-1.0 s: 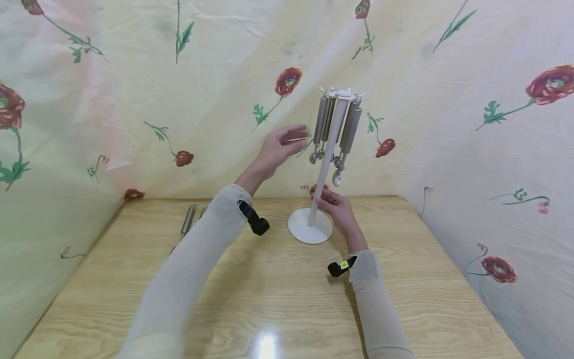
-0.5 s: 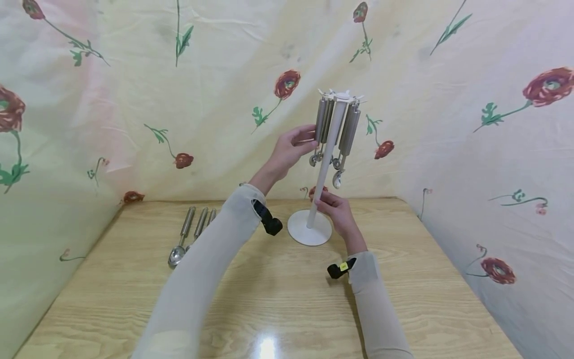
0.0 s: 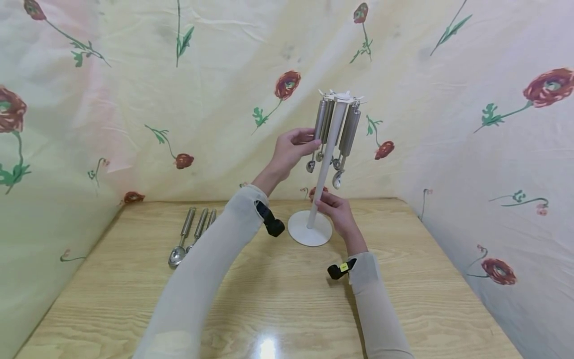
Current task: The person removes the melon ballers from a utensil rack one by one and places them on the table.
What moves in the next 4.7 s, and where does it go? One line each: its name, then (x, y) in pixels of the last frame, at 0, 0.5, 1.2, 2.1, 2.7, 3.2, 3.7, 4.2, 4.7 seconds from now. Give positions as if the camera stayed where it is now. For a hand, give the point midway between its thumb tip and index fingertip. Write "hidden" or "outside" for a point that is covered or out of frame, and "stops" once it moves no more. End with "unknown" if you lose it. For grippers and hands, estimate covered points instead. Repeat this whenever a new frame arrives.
small steel melon baller: (317, 131) (317, 129) (307, 126) (268, 160) (244, 191) (229, 209) (223, 220) (221, 225) (221, 226)
left hand: (328, 136) (326, 134) (318, 131) (278, 163) (252, 189) (238, 206) (232, 215) (230, 220) (231, 222)

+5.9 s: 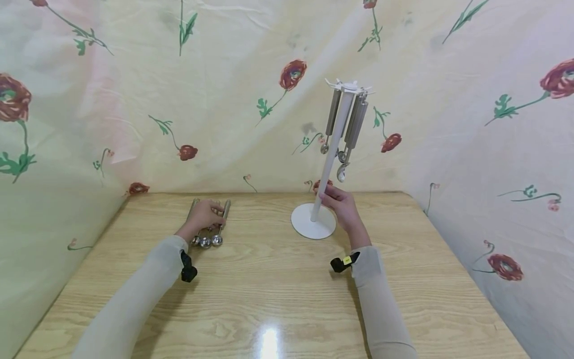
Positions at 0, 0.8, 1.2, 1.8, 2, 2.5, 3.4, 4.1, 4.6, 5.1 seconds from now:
large steel melon baller: (351, 139) (351, 139) (351, 139) (351, 139) (351, 139) (351, 139) (329, 143) stops
left hand: (234, 216) (233, 211) (238, 201) (263, 184) (280, 174) (319, 153) (335, 144) (338, 136) stops

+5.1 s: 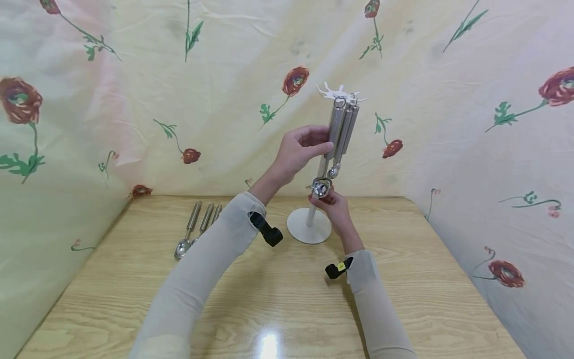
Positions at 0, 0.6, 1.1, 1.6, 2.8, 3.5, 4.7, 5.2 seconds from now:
large steel melon baller: (331, 146) (310, 150) (269, 170) (253, 190) (238, 215) (236, 220) stops
left hand: (341, 137) (321, 142) (281, 162) (263, 180) (248, 204) (246, 208) (247, 212) (247, 213)

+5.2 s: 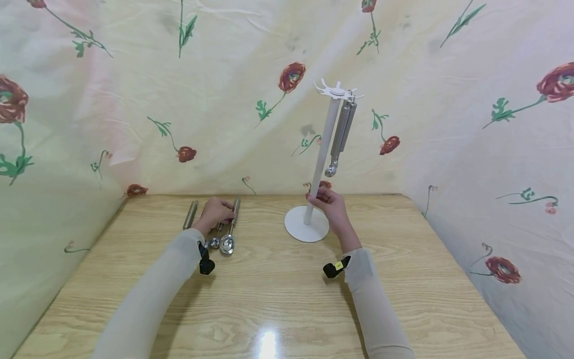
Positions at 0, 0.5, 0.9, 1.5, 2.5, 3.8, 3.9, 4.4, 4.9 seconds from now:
round steel melon baller: (339, 137) (339, 137) (339, 137) (339, 137) (339, 137) (326, 141) stops
left hand: (244, 212) (241, 210) (239, 209) (242, 199) (319, 137) (333, 135) stops

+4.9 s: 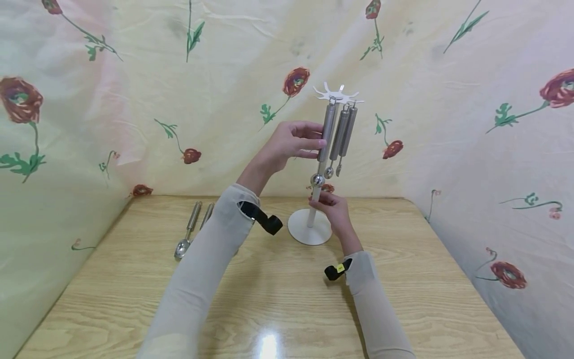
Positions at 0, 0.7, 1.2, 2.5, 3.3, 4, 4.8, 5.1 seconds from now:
round steel melon baller: (326, 141) (302, 156) (274, 178) (248, 212) (246, 216) (246, 219) stops
left hand: (336, 137) (314, 151) (286, 173) (259, 204) (256, 209) (257, 212) stops

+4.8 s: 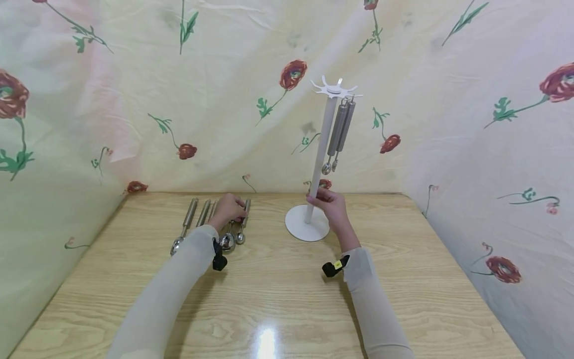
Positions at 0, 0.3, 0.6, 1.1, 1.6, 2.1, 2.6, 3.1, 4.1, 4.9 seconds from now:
oval steel melon baller: (335, 137) (335, 137) (335, 137) (335, 137) (335, 137) (335, 137) (324, 137) stops
left hand: (255, 211) (254, 210) (254, 209) (254, 204) (273, 182) (308, 145) (327, 134) (333, 133) stops

